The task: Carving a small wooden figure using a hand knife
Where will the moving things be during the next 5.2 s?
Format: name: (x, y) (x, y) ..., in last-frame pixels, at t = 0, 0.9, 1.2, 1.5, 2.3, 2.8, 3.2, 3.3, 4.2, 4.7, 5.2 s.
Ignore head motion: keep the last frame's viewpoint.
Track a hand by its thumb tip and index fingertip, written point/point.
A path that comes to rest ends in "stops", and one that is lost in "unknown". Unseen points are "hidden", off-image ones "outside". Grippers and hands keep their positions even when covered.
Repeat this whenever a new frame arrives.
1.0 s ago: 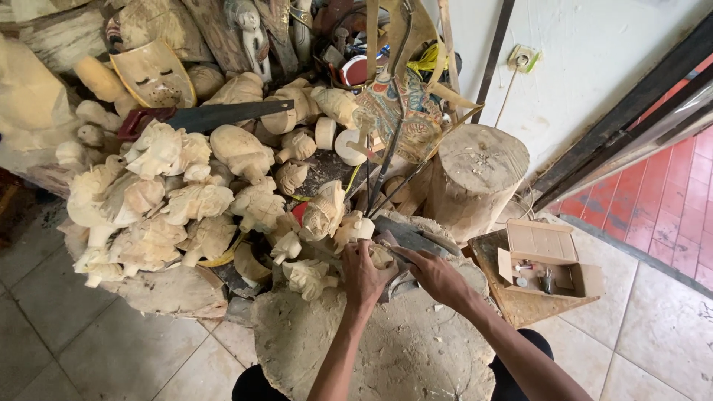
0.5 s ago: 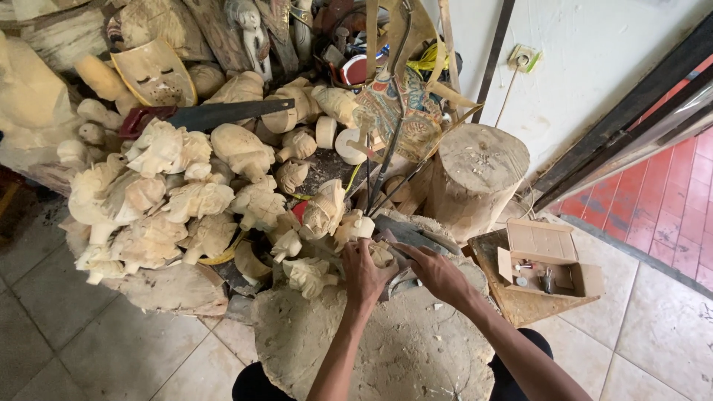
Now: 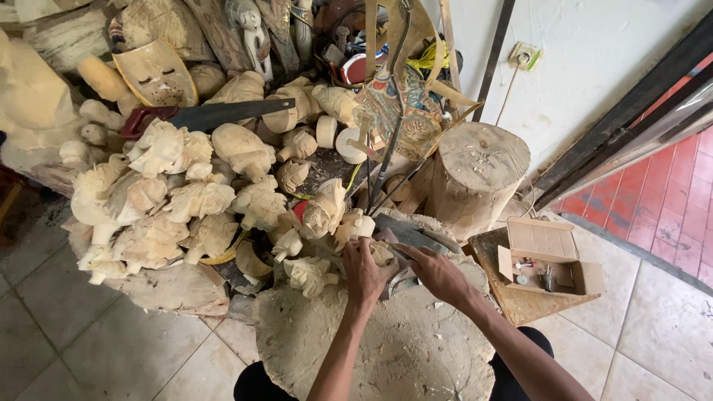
left hand: (394, 264)/(372, 242) (392, 264)/(364, 239) (387, 260)/(366, 236) (384, 262)/(363, 234) (384, 260)/(368, 238) stops

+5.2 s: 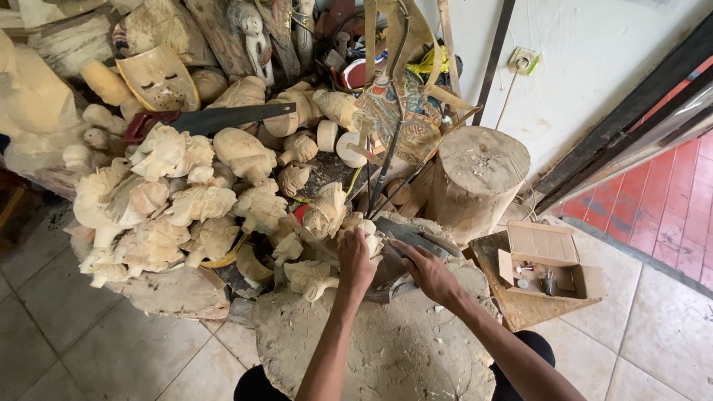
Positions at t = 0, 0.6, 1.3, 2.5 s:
left hand: (383, 258)/(365, 236) (382, 258)/(367, 236) (381, 259)/(372, 242) (387, 266)/(375, 252)

